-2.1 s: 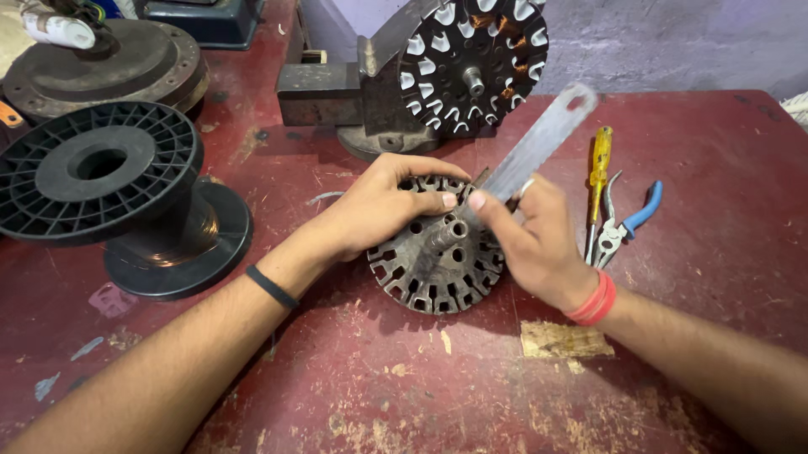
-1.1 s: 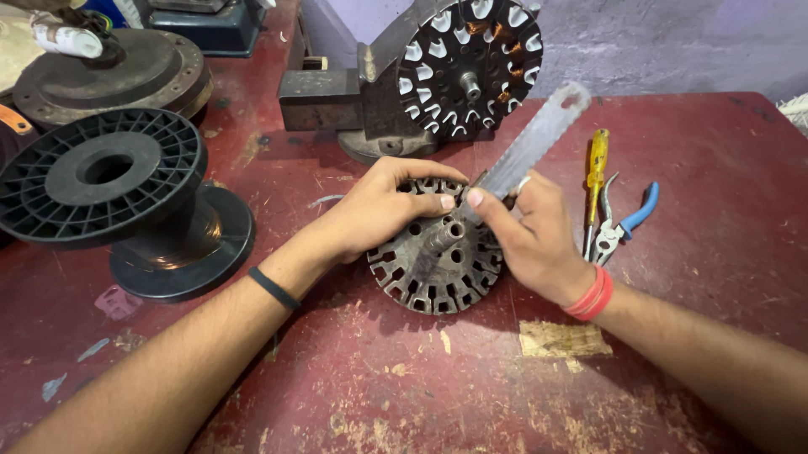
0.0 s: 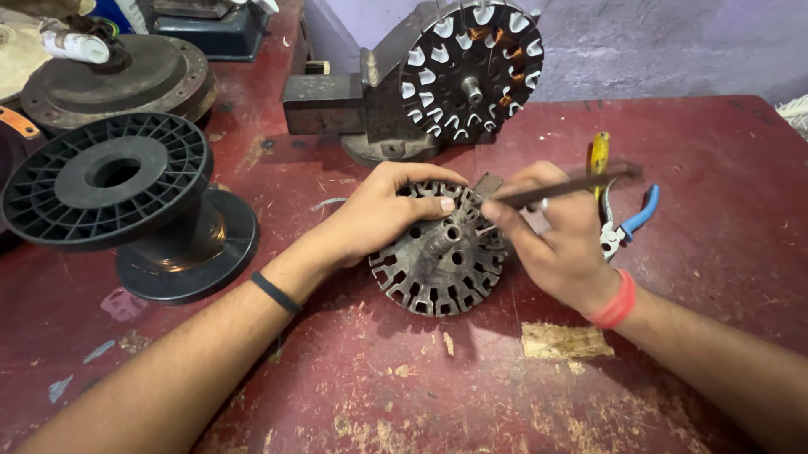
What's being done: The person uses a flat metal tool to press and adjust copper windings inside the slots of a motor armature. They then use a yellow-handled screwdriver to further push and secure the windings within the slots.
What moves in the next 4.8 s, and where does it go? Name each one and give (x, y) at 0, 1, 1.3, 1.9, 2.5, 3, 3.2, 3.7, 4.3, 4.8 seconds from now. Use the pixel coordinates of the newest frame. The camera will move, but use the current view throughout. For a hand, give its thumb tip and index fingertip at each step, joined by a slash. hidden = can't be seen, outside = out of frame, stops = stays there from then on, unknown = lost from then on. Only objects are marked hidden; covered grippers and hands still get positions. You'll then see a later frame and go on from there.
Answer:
flat steel hacksaw blade: (562, 188) (629, 206) (546, 228) (517, 223) (520, 223) (519, 210) (516, 209) (510, 226) (502, 245) (510, 250)
right hand: (482, 206)/(488, 202) (630, 148)/(619, 126) (492, 231)/(484, 209) (476, 213)/(481, 189) (479, 211)/(477, 197) (483, 213)/(475, 198) (473, 208)/(471, 191) (493, 257)/(481, 229) (490, 274)/(472, 221) (499, 274)/(483, 218)

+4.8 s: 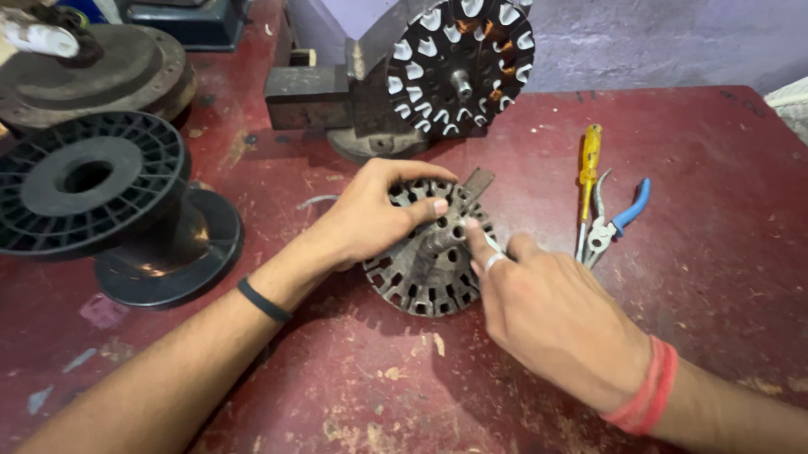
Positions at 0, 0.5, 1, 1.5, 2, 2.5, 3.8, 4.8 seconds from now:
flat steel hacksaw blade: (499, 248) (497, 252) (498, 256) (493, 242) (477, 267) (483, 279) (468, 246) (467, 246)
right hand: (487, 273)/(471, 215) (494, 275)/(477, 219) (495, 280)/(470, 220) (489, 272)/(468, 210) (474, 279)/(465, 228) (464, 268)/(466, 225) (471, 269)/(478, 227) (473, 270)/(477, 231)

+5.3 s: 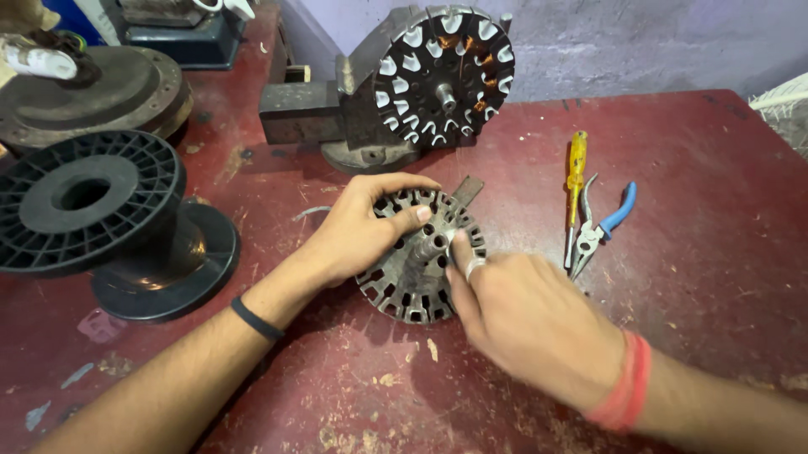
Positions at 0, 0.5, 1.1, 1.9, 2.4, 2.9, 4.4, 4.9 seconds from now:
flat steel hacksaw blade: (453, 252) (464, 267) (468, 294) (477, 279) (480, 271) (481, 276) (481, 280) (477, 268)
right hand: (451, 273)/(458, 237) (453, 271)/(455, 234) (452, 284)/(448, 241) (466, 281)/(449, 230) (463, 280)/(450, 230) (470, 281)/(452, 231) (465, 287)/(455, 242) (454, 271)/(445, 225)

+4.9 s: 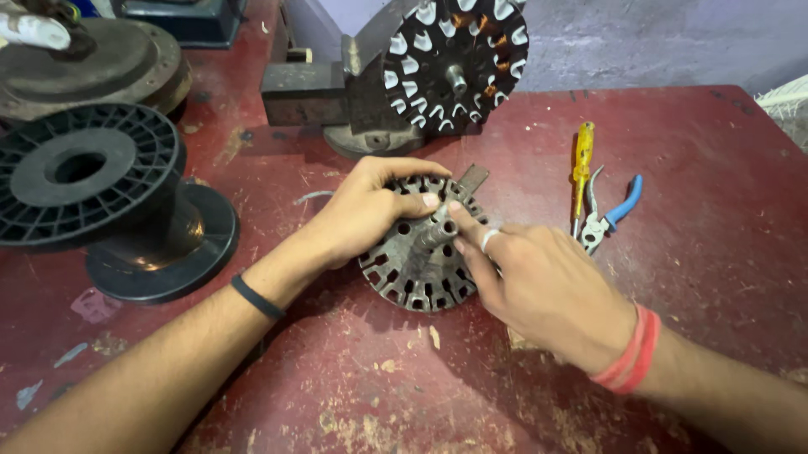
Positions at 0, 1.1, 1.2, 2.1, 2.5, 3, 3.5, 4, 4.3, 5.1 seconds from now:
flat steel hacksaw blade: (486, 255) (488, 274) (484, 255) (501, 232) (514, 229) (541, 264) (548, 278) stops
yellow-handled screwdriver: (579, 183) (579, 183) (579, 183) (579, 183) (579, 183) (579, 183) (585, 187) (602, 124) (604, 123) (588, 182)
left hand: (433, 201)/(448, 179) (431, 201)/(450, 178) (431, 201)/(449, 180) (414, 196)/(445, 175) (416, 200)/(447, 181) (425, 218)/(423, 163) (434, 205)/(444, 173) (428, 213)/(449, 173) (432, 219)/(446, 177) (433, 218)/(448, 177)
right hand: (465, 258)/(455, 211) (468, 267)/(450, 213) (466, 259)/(450, 210) (468, 283)/(438, 204) (482, 236)/(474, 171) (512, 233)/(503, 202) (557, 199)/(599, 206) (616, 134)/(616, 152) (553, 152)/(537, 155) (525, 204)/(520, 198)

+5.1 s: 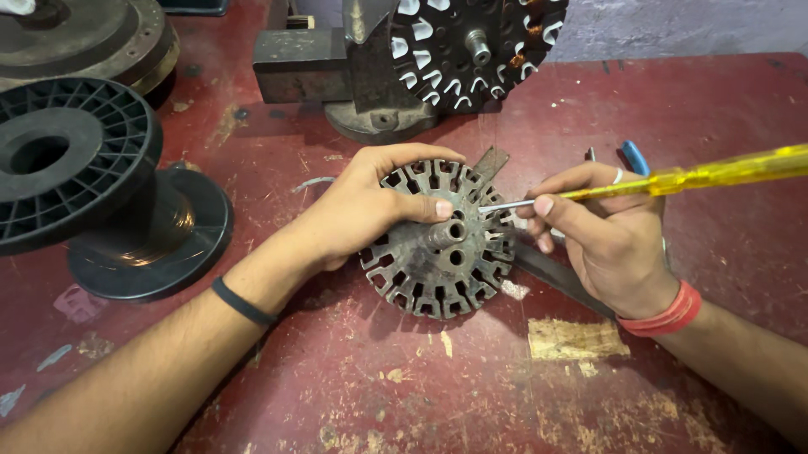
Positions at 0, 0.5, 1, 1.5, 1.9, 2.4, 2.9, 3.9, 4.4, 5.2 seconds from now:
yellow-handled screwdriver: (650, 185) (648, 180) (666, 246) (640, 307) (650, 337) (645, 330) (638, 363) (654, 308) (645, 332) (653, 318)
right hand: (549, 200)/(545, 193) (540, 194)/(539, 193) (512, 239)/(521, 228) (501, 232)/(522, 233) (497, 235)/(523, 241) (494, 233)/(521, 238) (489, 226)/(512, 236) (494, 219)/(507, 214) (487, 220)/(501, 218) (488, 215)/(500, 214)

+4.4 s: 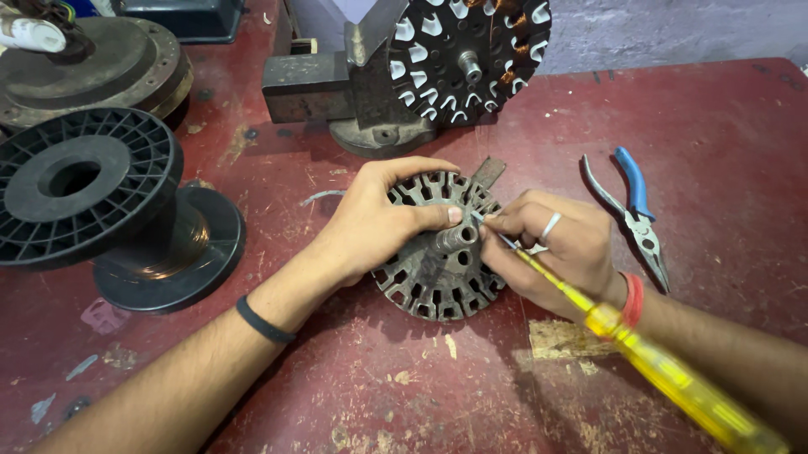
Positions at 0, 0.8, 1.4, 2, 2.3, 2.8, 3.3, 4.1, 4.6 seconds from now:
yellow-handled screwdriver: (605, 322) (609, 308) (588, 318) (579, 337) (581, 319) (579, 310) (582, 312) (588, 321) (587, 344)

